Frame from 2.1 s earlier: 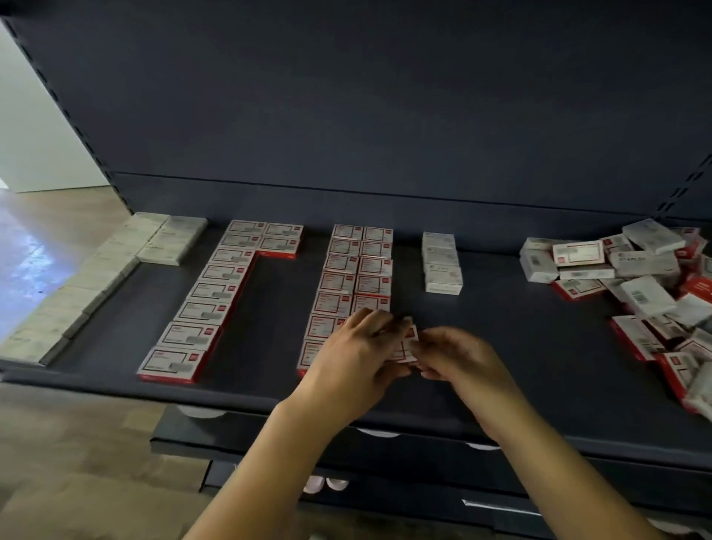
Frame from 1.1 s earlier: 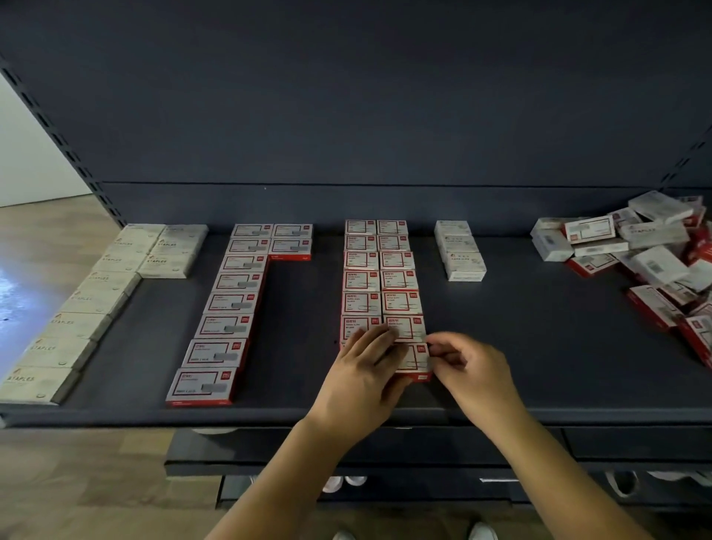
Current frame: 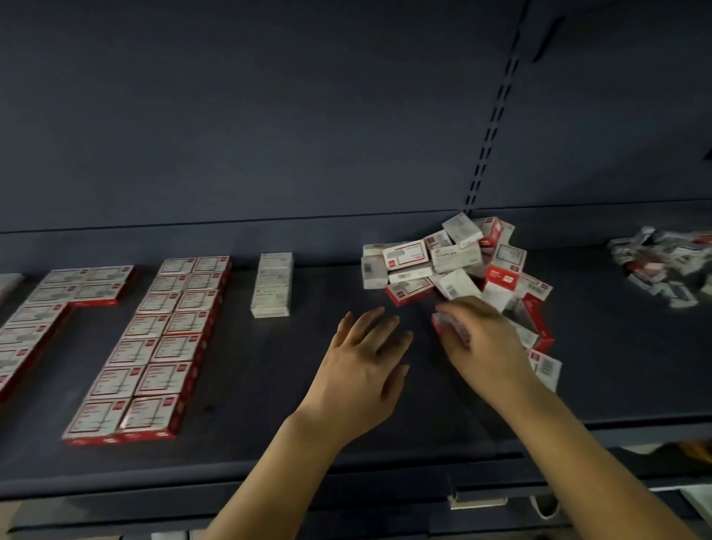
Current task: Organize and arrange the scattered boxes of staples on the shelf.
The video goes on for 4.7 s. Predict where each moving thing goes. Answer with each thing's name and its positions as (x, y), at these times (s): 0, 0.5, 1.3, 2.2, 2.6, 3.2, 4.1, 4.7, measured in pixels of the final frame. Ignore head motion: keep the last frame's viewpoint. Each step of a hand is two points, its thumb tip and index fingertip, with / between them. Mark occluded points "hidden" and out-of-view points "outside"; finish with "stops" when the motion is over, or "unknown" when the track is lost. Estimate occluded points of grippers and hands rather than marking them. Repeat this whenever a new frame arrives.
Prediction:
small white staple box: (457, 285) (455, 285) (440, 312) (447, 317) (441, 316) (362, 351) (270, 325) (269, 318)
left hand: (401, 363)/(403, 338) (435, 355)/(428, 336) (424, 320)/(424, 295) (418, 318)/(415, 295) (433, 319)/(421, 309) (367, 327)/(348, 290) (255, 335)/(247, 309) (261, 323)/(259, 301)
right hand: (441, 327)/(435, 308) (446, 299)/(464, 269) (441, 337)/(460, 290) (463, 308)/(442, 291) (468, 292)/(435, 284) (367, 368)/(357, 305) (276, 342)/(281, 315) (268, 329)/(274, 300)

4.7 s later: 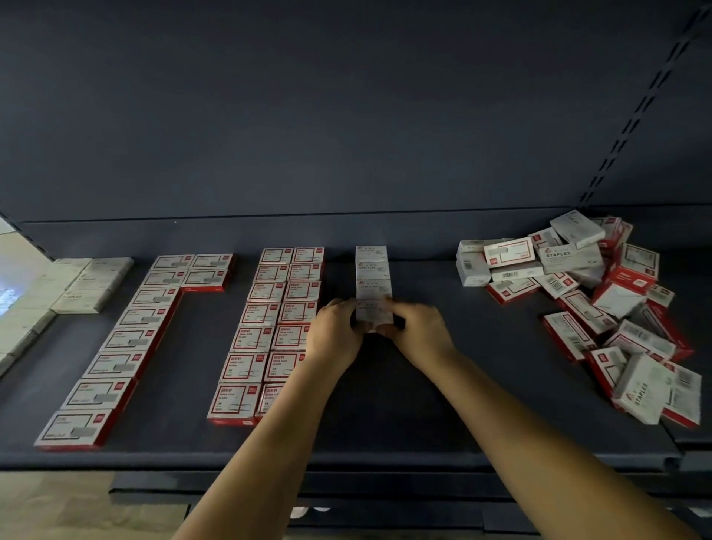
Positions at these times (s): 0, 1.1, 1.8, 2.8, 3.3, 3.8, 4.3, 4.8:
white STAPLES box: (571, 257) (562, 259) (558, 256) (440, 332) (237, 337) (68, 336) (67, 323) (67, 317)
left hand: (368, 316)/(362, 294) (520, 301)/(512, 269) (544, 292)/(544, 274) (434, 337)/(423, 317) (231, 366)/(234, 316) (54, 364)/(69, 328) (64, 339)/(74, 332) (65, 322)/(85, 322)
right hand: (376, 323)/(379, 294) (579, 277)/(568, 256) (574, 268)/(567, 236) (452, 359)/(456, 311) (224, 361)/(241, 313) (94, 360)/(83, 320) (76, 358)/(66, 328) (93, 352)/(87, 325)

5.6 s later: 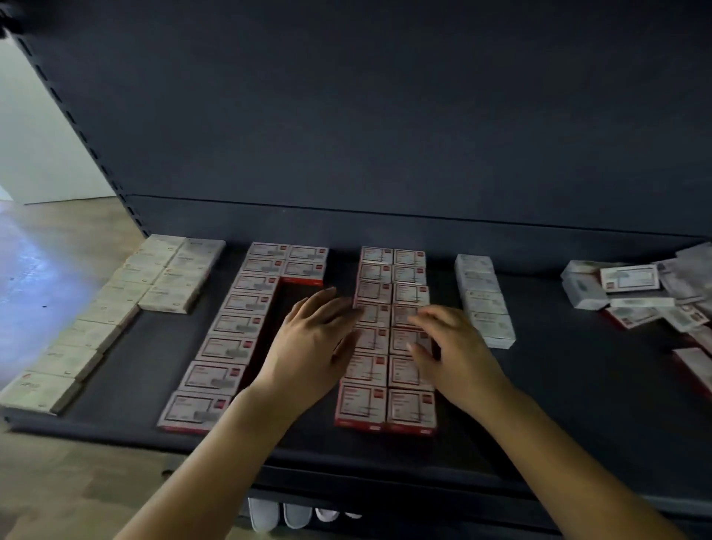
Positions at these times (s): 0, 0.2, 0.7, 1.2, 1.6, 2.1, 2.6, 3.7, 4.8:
red and white staple box with staple picture: (696, 369) (696, 369) (696, 369) (693, 365) (684, 363) (644, 378) (635, 375) (633, 368) (608, 382)
left hand: (356, 333)/(357, 313) (437, 351)/(434, 332) (630, 396)/(613, 365) (621, 393)/(611, 381) (627, 392)/(616, 379) (626, 373)/(621, 354) (607, 377)/(616, 369) (633, 377)/(626, 376) (611, 353)/(614, 338)
right hand: (406, 342)/(404, 311) (480, 364)/(478, 338) (668, 397)/(654, 371) (687, 370)/(690, 348) (698, 389)/(691, 359) (636, 399)/(672, 367) (657, 396)/(669, 355) (633, 380)/(618, 358) (645, 377)/(624, 364)

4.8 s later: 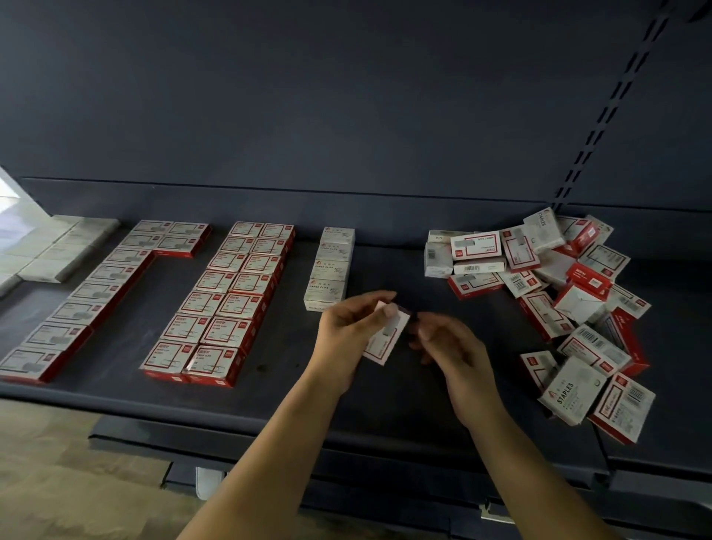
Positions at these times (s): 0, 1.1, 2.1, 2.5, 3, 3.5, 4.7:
red and white staple box with staple picture: (385, 335) (186, 300) (170, 260) stops
white STAPLES box: (572, 391) (572, 391) (572, 391) (572, 391) (572, 391) (572, 391) (531, 389)
left hand: (394, 309)/(396, 294) (186, 320)/(191, 279) (167, 261)/(186, 246) (177, 270)/(189, 238) (284, 321)/(298, 298) (438, 365)/(434, 343) (477, 373)/(480, 340)
right hand: (411, 330)/(411, 321) (196, 299)/(194, 299) (155, 279)/(162, 250) (197, 298)/(201, 269) (332, 323)/(341, 298) (474, 344)/(473, 323) (538, 411)/(517, 364)

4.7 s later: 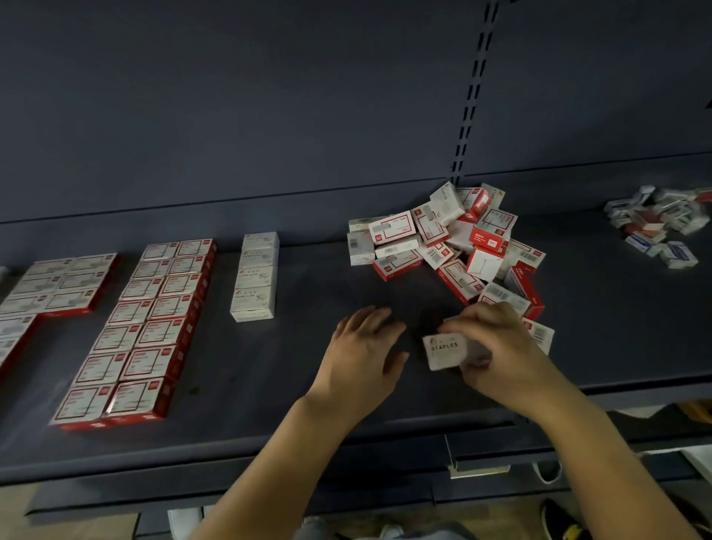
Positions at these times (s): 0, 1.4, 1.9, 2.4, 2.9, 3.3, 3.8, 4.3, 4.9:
white STAPLES box: (454, 350) outside outside outside outside stops
left hand: (404, 346)/(403, 315) outside outside outside outside (27, 343)/(66, 322) (254, 322)/(267, 305) (323, 300)/(330, 278) (324, 302)/(333, 279)
right hand: (462, 367)/(438, 329) outside outside outside outside (86, 351)/(86, 313) (305, 323)/(306, 292) (406, 250)/(403, 225) (395, 253)/(397, 237)

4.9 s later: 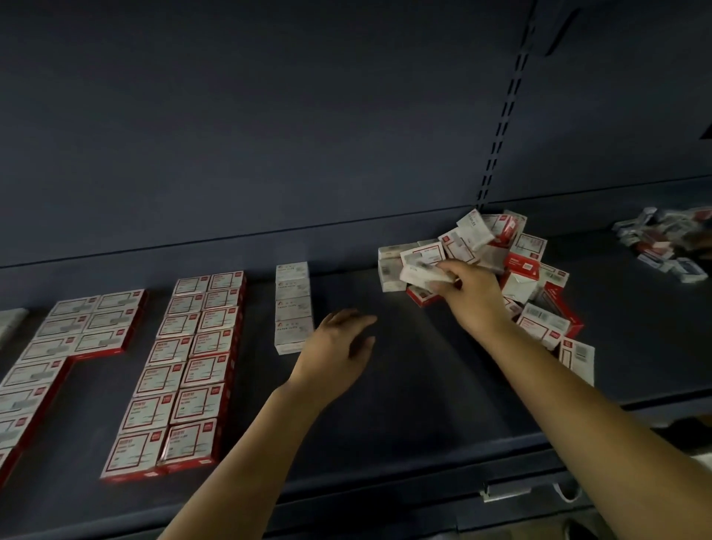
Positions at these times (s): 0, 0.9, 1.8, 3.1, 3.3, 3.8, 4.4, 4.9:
white STAPLES box: (427, 276) (371, 345) (310, 352) outside outside outside outside outside
left hand: (371, 331)/(378, 308) (373, 319)/(373, 296) (283, 360)/(281, 336) outside outside outside outside (148, 412)/(170, 381)
right hand: (433, 280)/(433, 264) (390, 326)/(387, 313) (324, 356)/(329, 334) outside outside outside outside/(17, 433) (203, 403)/(212, 381)

